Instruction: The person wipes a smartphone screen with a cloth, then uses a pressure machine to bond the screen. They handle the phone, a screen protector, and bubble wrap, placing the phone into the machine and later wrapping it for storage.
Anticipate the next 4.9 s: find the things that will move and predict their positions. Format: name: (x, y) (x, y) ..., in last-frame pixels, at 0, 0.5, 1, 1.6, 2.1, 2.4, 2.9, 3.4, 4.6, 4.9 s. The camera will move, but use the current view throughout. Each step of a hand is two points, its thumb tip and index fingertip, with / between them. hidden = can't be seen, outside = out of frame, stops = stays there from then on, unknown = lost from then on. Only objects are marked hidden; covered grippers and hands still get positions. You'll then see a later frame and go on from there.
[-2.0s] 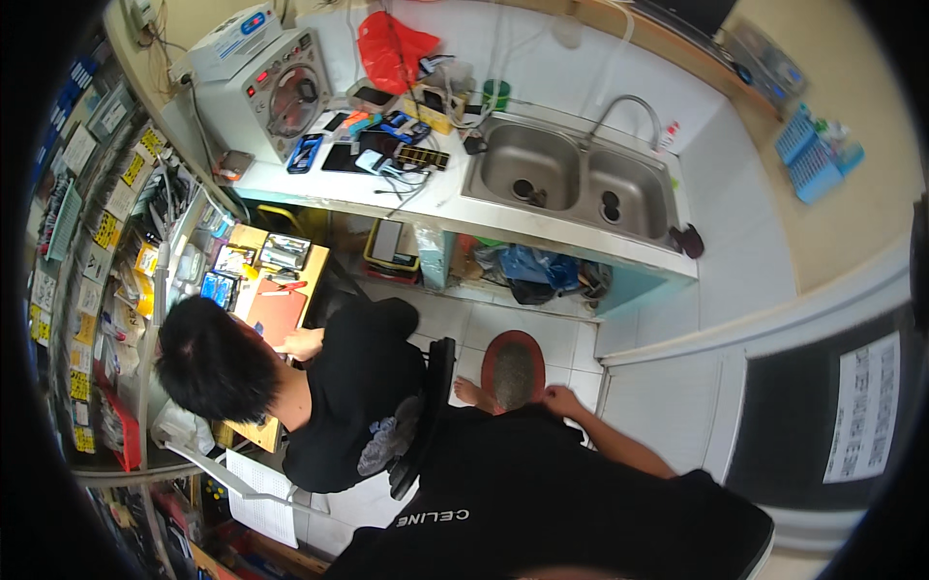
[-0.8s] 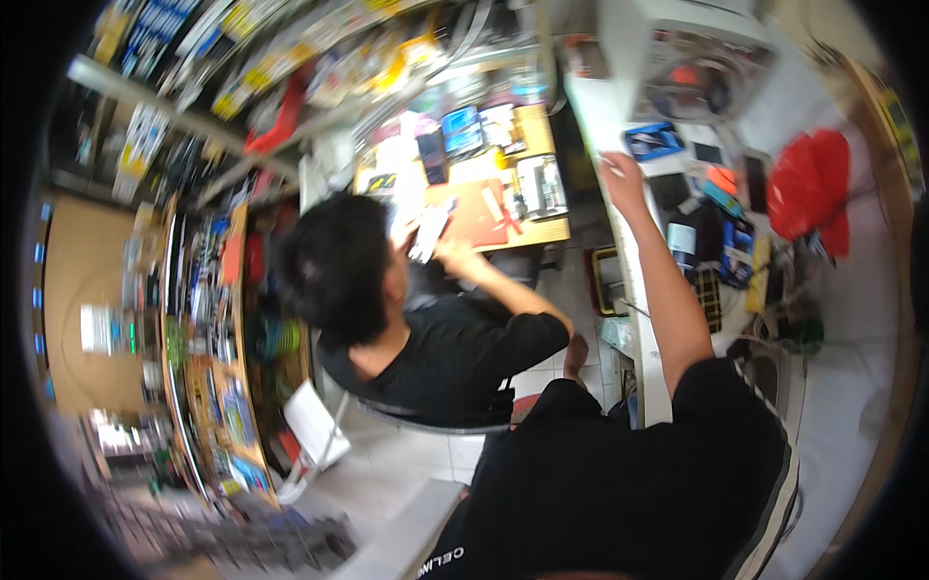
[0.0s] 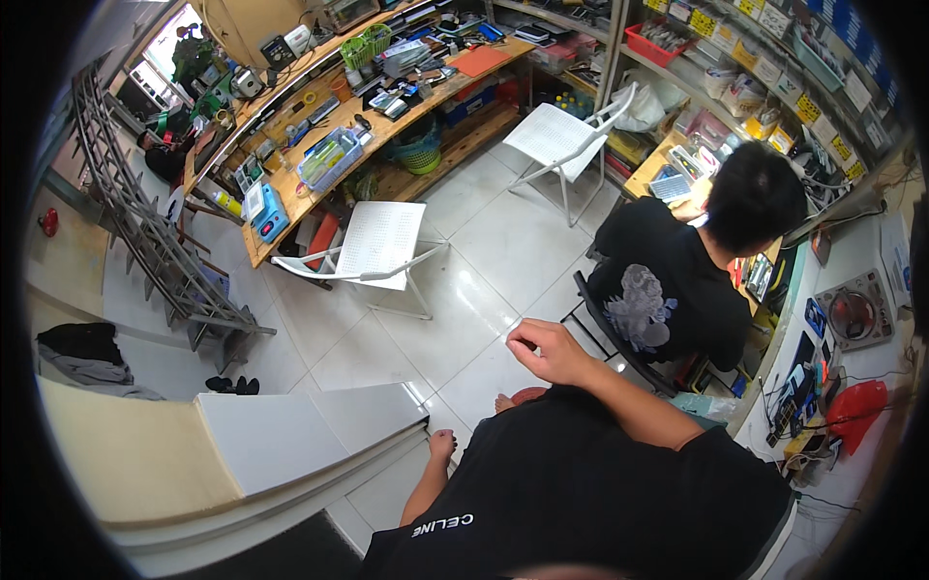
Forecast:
clear flat plastic cover: hidden hidden hidden hidden hidden hidden hidden hidden (493, 23) (473, 35)
left hand: (451, 429)/(453, 434) (437, 358)/(437, 360) (414, 247)/(417, 248) (443, 171)/(442, 174) (494, 159)/(491, 162) (505, 159)/(504, 159) (502, 134)/(504, 132) (510, 83)/(505, 80) (462, 83)/(458, 84) (466, 90)/(468, 87)
right hand: (514, 346)/(513, 344) (407, 144)/(372, 108) (440, 86)/(428, 82) (506, 122)/(511, 124) (517, 118)/(518, 120) (513, 134)/(510, 138) (540, 35)/(545, 29) (537, 34)/(533, 32) (506, 28)/(503, 26) (501, 32)/(496, 29)

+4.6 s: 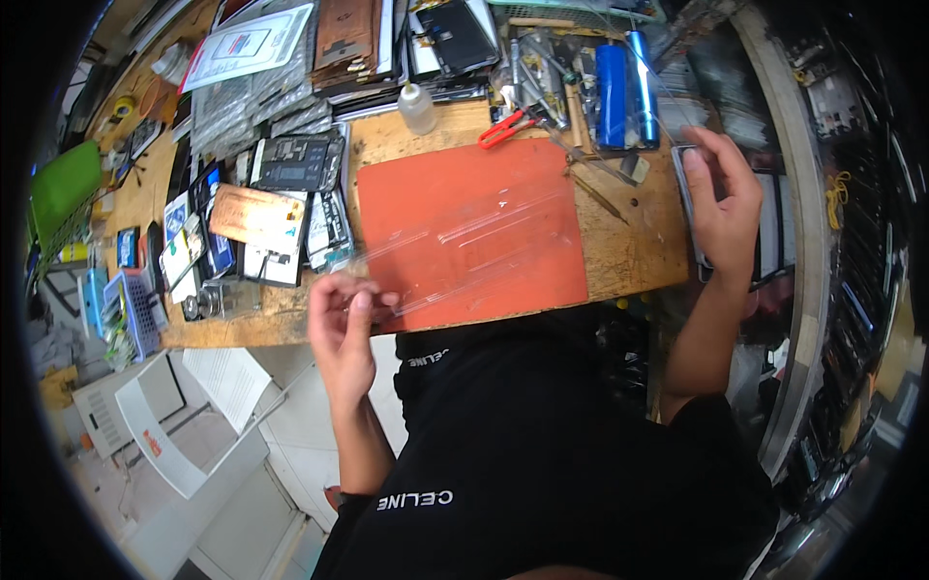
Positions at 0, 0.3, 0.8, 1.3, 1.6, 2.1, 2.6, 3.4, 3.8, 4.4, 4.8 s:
dark phone display panel: (456, 35) (456, 35) (456, 35) (449, 28) (466, 35) (507, 170) (499, 164) (484, 156) (454, 158) (432, 153) (411, 151)
phone glass with flex cable: hidden hidden hidden hidden hidden hidden hidden (487, 160) (458, 162) (436, 157) (415, 155)
clear molded plastic tray: (457, 251) (460, 272) (478, 262) (493, 273) (487, 299) stops
clear flat plastic cover: (671, 94) (546, 94) (549, 137) (526, 173) stops
left hand: (360, 293)/(353, 279) (368, 308)/(373, 316) (356, 268)/(375, 245) (437, 248)/(454, 230) (415, 182)/(427, 172) (442, 148)/(440, 138) (467, 184)/(420, 145) (525, 310)/(551, 302) (442, 205)/(442, 188) (428, 202)/(423, 182) (393, 188)/(394, 171)
right hand: (692, 151)/(690, 128) (662, 166)/(655, 144) (616, 217)/(617, 186) (443, 76)/(471, 41) (468, 73)/(500, 29) (536, 223)/(549, 162) (522, 216)/(543, 162) (490, 232)/(556, 167) (474, 234)/(496, 192) (469, 227)/(477, 215) (507, 243)/(513, 203)

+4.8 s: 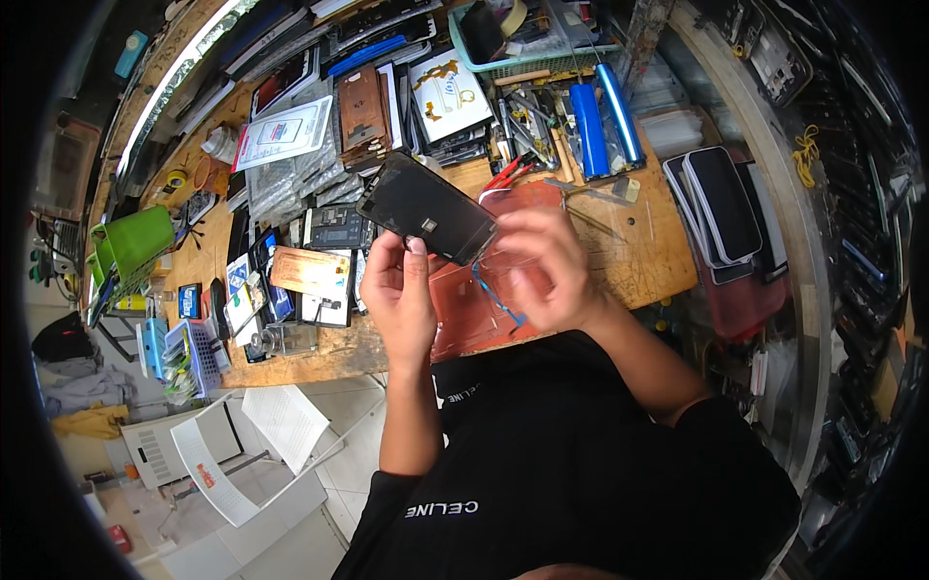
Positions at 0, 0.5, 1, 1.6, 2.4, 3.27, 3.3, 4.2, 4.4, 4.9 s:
dark phone display panel: (427, 209) (447, 210) (431, 215) (375, 292) (405, 298) (369, 108) (369, 108) (369, 108) (369, 108) hidden
phone glass with flex cable: (430, 212) (451, 213) (462, 195) (447, 99) (389, 81) (604, 147) (605, 148) (422, 318) (401, 302) (424, 285)
left hand: (415, 240)/(415, 226) (437, 231)/(425, 203) (423, 233)/(414, 220) (367, 310)/(354, 293) (393, 313)/(381, 297) (332, 80)/(319, 83) (324, 76)/(313, 81) (360, 332)/(358, 313) (354, 312)/(343, 289) (534, 379)/(518, 337)
right hand: (512, 273)/(507, 239) (514, 216)/(468, 223) (522, 222)/(470, 220) (475, 102)/(456, 99) (388, 74)/(398, 76) (622, 167)/(614, 144) (623, 169)/(614, 145) (594, 256)/(571, 180) (558, 243)/(551, 187) (476, 280)/(439, 253)

